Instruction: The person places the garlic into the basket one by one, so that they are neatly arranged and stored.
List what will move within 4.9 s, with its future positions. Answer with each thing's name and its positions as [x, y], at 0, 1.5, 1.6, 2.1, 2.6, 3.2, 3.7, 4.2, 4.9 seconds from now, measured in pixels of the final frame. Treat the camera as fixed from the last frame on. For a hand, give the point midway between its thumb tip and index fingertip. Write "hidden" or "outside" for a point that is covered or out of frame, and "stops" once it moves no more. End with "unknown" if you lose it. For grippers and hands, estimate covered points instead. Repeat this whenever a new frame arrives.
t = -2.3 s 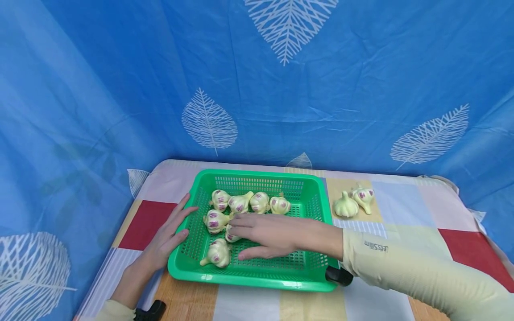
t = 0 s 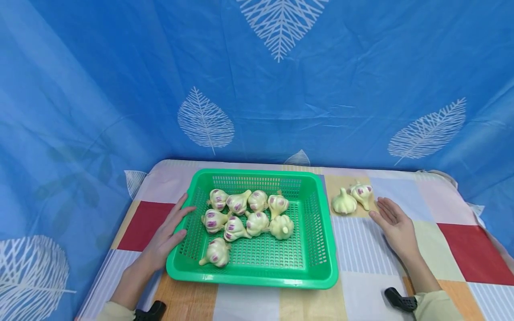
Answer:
purple-streaked garlic bulb: [362, 193] [366, 193] [369, 194] [371, 191] [351, 193] [298, 214] [266, 237] [254, 247] [236, 252]
right hand: [381, 204] [370, 190] [373, 191] [374, 190] [352, 192] [298, 215] [264, 238] [251, 252] [233, 259]

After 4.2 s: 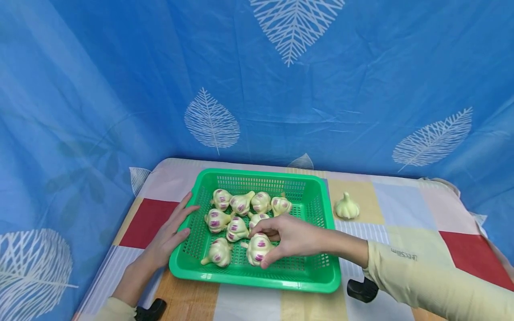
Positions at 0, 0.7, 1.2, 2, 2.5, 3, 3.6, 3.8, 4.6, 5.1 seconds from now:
purple-streaked garlic bulb: [259, 249] [239, 252] [239, 257] stops
right hand: [255, 253] [236, 260] [236, 263] [242, 248] [274, 235] [331, 229] [361, 249] [361, 246] [362, 210] [350, 204]

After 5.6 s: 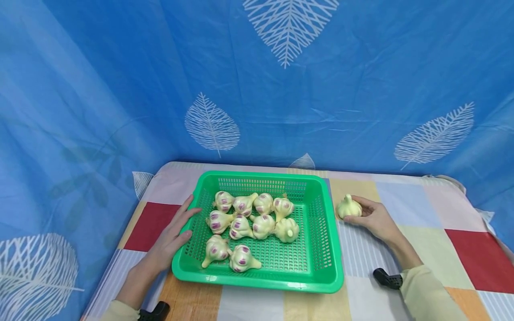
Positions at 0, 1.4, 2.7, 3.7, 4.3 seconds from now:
pale garlic bulb: [349, 210] [326, 219] [269, 257] [265, 255] [266, 254]
right hand: [350, 207] [324, 222] [264, 262] [259, 258] [263, 251]

